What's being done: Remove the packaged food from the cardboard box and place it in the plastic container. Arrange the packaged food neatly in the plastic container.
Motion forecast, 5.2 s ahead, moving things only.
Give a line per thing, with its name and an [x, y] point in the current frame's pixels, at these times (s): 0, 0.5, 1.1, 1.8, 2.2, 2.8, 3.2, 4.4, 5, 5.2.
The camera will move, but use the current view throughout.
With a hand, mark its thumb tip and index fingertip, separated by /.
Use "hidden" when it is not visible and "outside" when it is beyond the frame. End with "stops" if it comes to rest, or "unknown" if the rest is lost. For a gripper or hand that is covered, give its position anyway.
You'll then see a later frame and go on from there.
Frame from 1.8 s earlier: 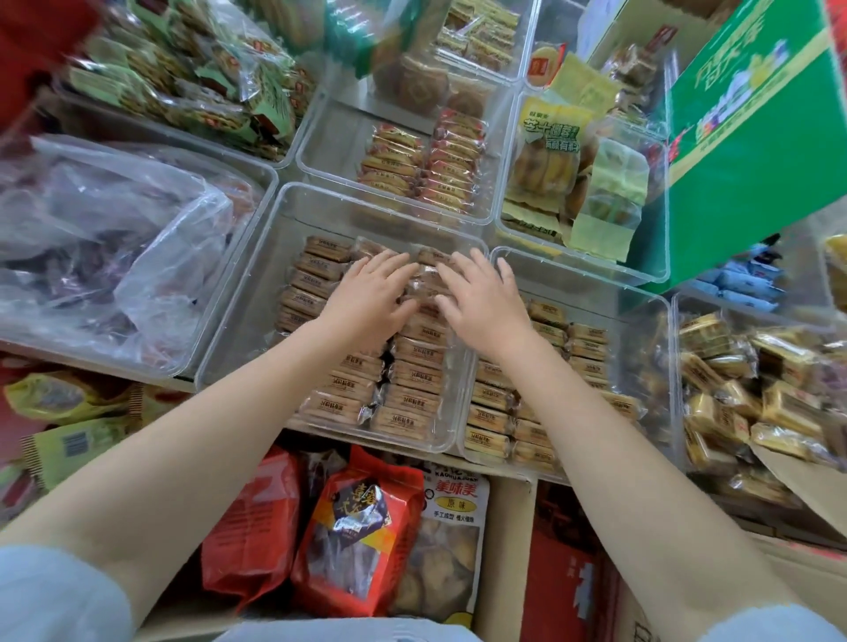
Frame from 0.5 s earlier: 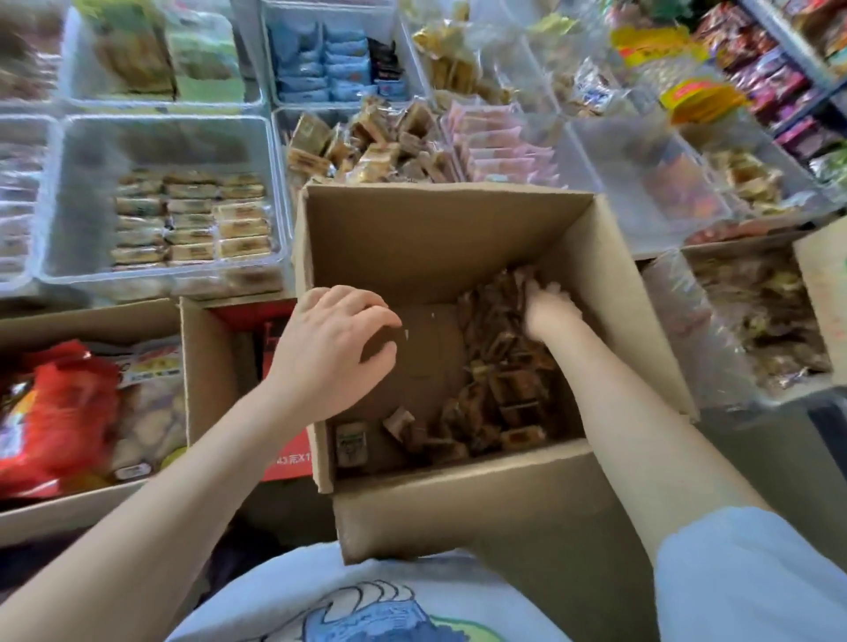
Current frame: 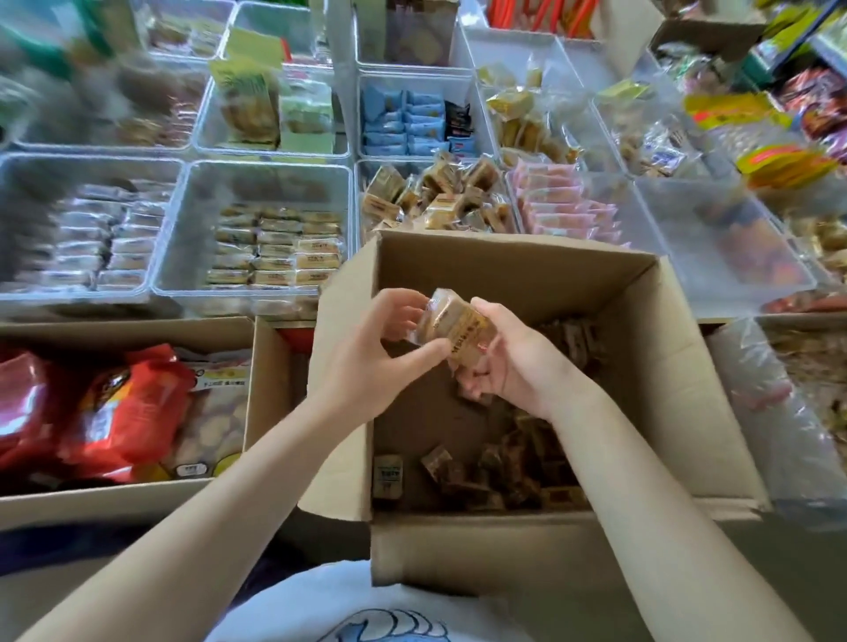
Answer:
open brown cardboard box: [516, 384] [545, 337] [545, 337] hidden hidden hidden hidden [552, 405] stops
brown wrapped snack packet: [454, 328] [206, 284] [99, 161] [89, 180] [103, 159] [105, 197] [103, 186] hidden hidden hidden
left hand: [448, 344]/[430, 306] [164, 251]/[176, 255] [14, 253]/[27, 250] [18, 256]/[28, 257] [90, 189]/[85, 182] [84, 197]/[79, 190] [87, 203]/[73, 188] [393, 338]/[370, 272] stops
right hand: [473, 300]/[435, 333] [195, 267]/[205, 256] [82, 162]/[99, 147] [93, 168]/[78, 158] [99, 160]/[95, 137] [119, 192]/[111, 182] [91, 201]/[105, 182] [454, 370]/[463, 361] [461, 360]/[463, 354] [459, 383]/[469, 371]

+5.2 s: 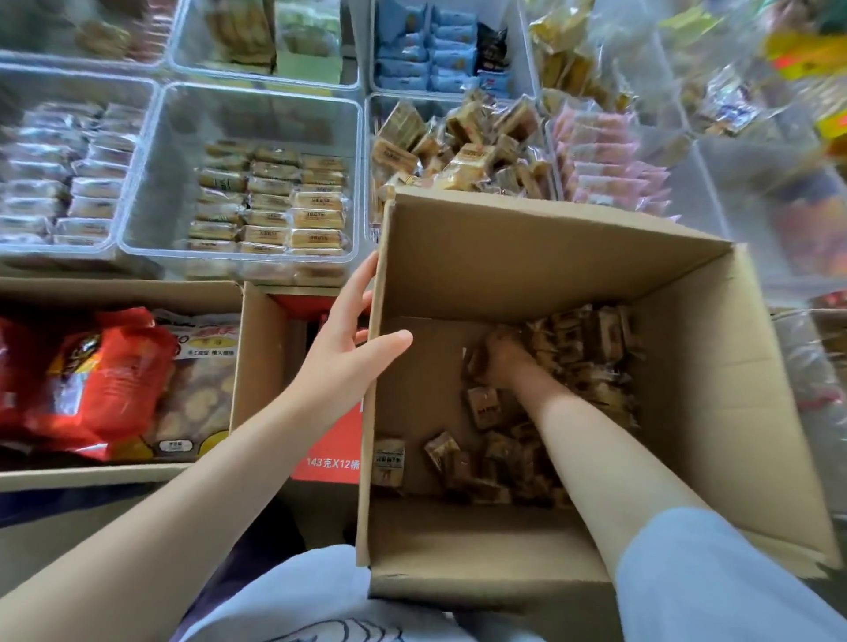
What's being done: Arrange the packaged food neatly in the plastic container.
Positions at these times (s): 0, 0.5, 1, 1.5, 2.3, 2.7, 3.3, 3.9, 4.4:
open brown cardboard box: [562, 390] [563, 390] [588, 359] [588, 359] [588, 359] [588, 359] [552, 383] [566, 390] [400, 361]
brown wrapped snack packet: [476, 357] [468, 324] [185, 238] outside [16, 236] stops
brown wrapped snack packet: hidden hidden hidden hidden hidden hidden [481, 379] [448, 313] [221, 238]
left hand: [411, 330]/[386, 247] [416, 328]/[384, 249] [114, 220]/[125, 205] outside outside [242, 333]/[263, 253] [425, 360]/[424, 277] [434, 354]/[422, 262] [180, 195]/[190, 190]
right hand: [473, 368]/[484, 353] [461, 308]/[464, 306] [147, 176]/[166, 189] outside outside [306, 235]/[287, 230] [476, 387]/[475, 372] [456, 282]/[434, 286] [217, 190]/[225, 195]

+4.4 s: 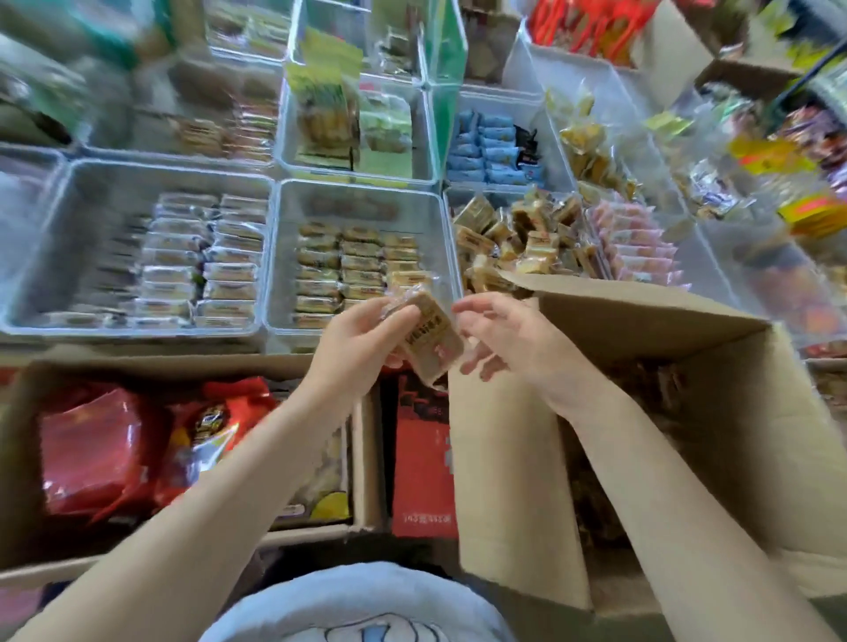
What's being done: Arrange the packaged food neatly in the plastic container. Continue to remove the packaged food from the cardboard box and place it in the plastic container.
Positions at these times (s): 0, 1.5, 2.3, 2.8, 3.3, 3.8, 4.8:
open brown cardboard box: [648, 443] [648, 443] [637, 441] [627, 420] [608, 428] [634, 387] [634, 387]
brown wrapped snack packet: [427, 336] [87, 306] stops
brown wrapped snack packet: hidden hidden hidden hidden [673, 428] [399, 372] [59, 289]
left hand: [413, 308]/[420, 304] [73, 364]/[23, 317] [632, 510]/[627, 505] [626, 510]/[619, 505] [666, 437]/[617, 385] [379, 370]/[373, 334] [73, 365]/[5, 298]
right hand: [463, 310]/[451, 309] [102, 309]/[97, 307] [641, 455]/[630, 453] [603, 507]/[592, 486] [665, 420]/[638, 393] [415, 367]/[423, 355] [96, 294]/[92, 283]

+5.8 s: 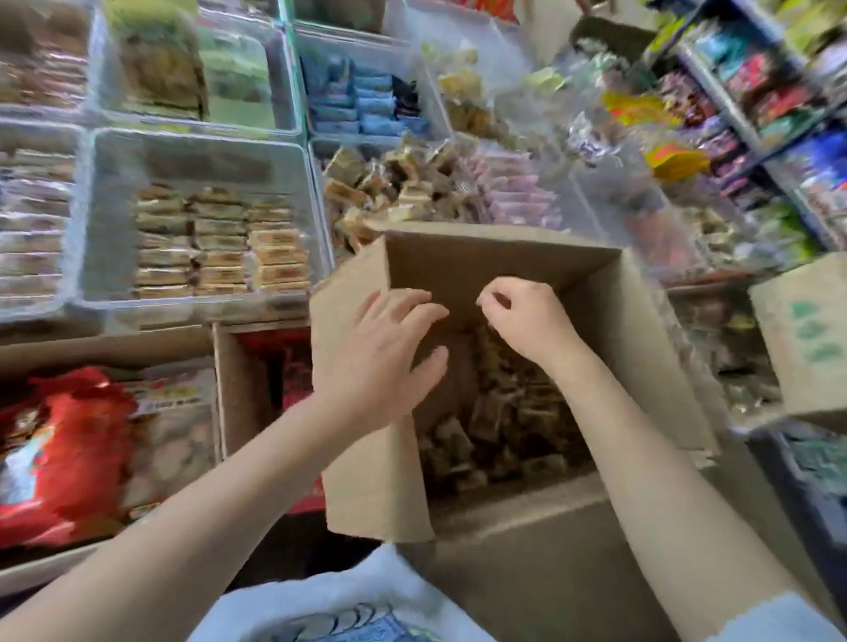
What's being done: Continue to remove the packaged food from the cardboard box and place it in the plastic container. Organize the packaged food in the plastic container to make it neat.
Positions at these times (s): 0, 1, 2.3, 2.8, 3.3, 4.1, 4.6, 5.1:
open brown cardboard box: [510, 377] [515, 382] hidden hidden [239, 322] [523, 379] [517, 373] [517, 375]
brown wrapped snack packet: hidden [455, 293] outside outside outside stops
left hand: [445, 342]/[444, 306] [470, 316]/[439, 258] outside outside outside [444, 340]/[444, 307] [440, 337]/[441, 302] [421, 282]/[400, 254]
right hand: [487, 294]/[480, 303] [469, 295]/[450, 279] outside outside outside [476, 345]/[471, 343] [479, 420]/[475, 403] [434, 280]/[427, 241]

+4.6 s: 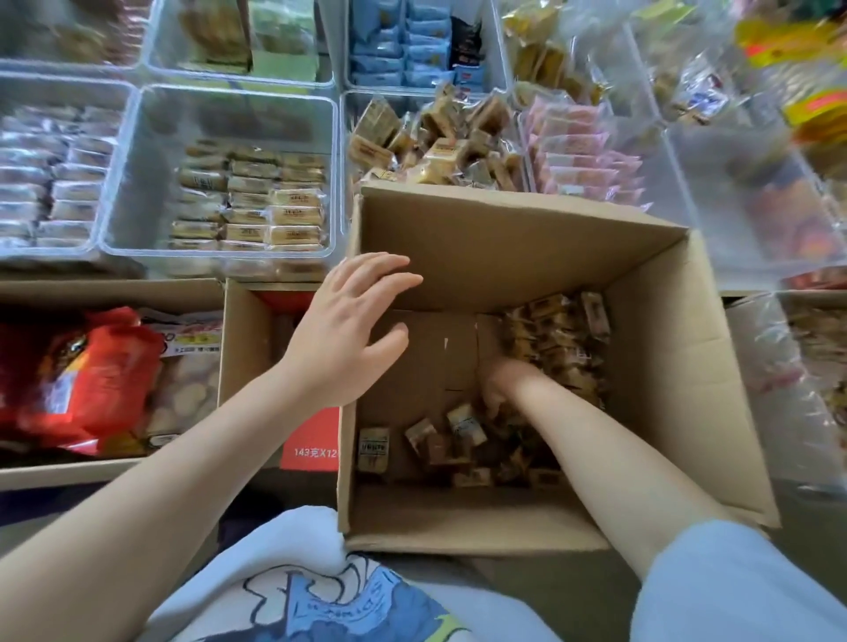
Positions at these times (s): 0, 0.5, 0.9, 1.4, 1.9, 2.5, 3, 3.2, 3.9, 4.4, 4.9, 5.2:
open brown cardboard box: [536, 371] [541, 373] [535, 320] [535, 320] [535, 320] [535, 320] [535, 320] [555, 384] [552, 363] [560, 368] [571, 362] [571, 362]
brown wrapped snack packet: hidden [384, 236] [102, 219] outside outside outside stops
green-labelled snack packet: [373, 450] hidden hidden hidden hidden hidden hidden hidden hidden [415, 284] [199, 178] [163, 198]
left hand: [403, 318]/[419, 278] [349, 250]/[350, 217] [74, 242]/[76, 198] outside outside outside [246, 337]/[237, 267] [345, 364]/[318, 282] [363, 358]/[350, 289] [367, 355]/[351, 283] [185, 275]/[195, 243] [130, 291]/[117, 220]
right hand: [485, 416]/[489, 396] [380, 250]/[395, 205] [110, 230]/[100, 184] outside outside outside [288, 223]/[288, 225] [430, 295]/[428, 299] [376, 437]/[369, 415] [422, 282]/[437, 273] [181, 194]/[201, 172] [165, 214]/[170, 200]

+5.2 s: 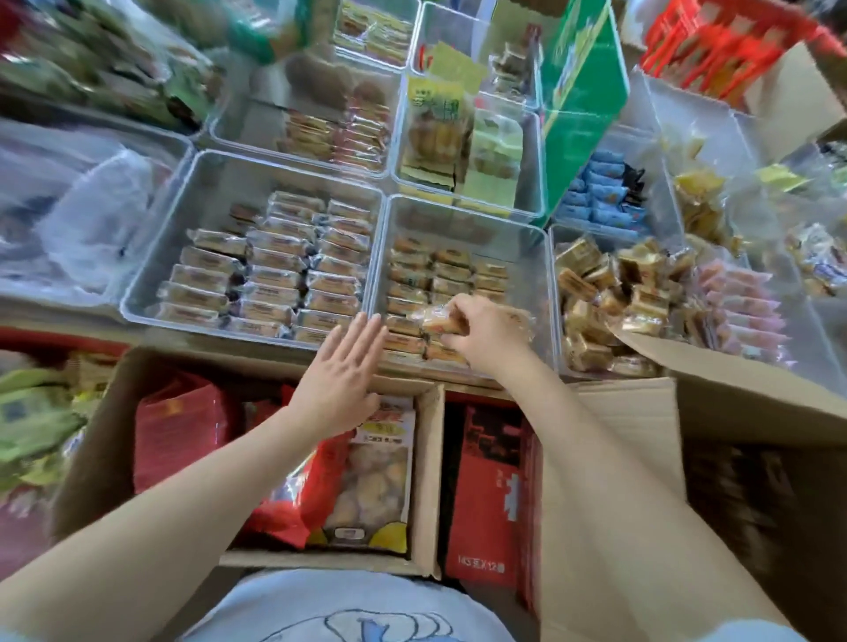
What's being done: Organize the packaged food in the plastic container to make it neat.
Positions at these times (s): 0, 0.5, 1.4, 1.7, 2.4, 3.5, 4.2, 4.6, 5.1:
open brown cardboard box: [715, 503] [715, 503] [697, 522] [698, 498] [708, 511] [693, 468] stops
green-labelled snack packet: [441, 319] [403, 339] stops
green-labelled snack packet: [642, 563] [642, 563] [642, 563] [642, 563] [628, 505] [430, 321] [398, 322] [395, 328] [390, 330]
left hand: [376, 392]/[382, 326] [366, 395]/[376, 328] [726, 543]/[662, 442] [713, 536]/[652, 438] [708, 522]/[668, 445] [395, 350]/[356, 291] [395, 349]/[364, 289] stops
right hand: [442, 335]/[452, 325] [390, 347]/[393, 341] [713, 506]/[714, 521] [632, 525]/[616, 513] [629, 507]/[616, 473] [433, 315]/[431, 305] [400, 340]/[411, 313] [406, 335]/[401, 321] [393, 337]/[392, 314]

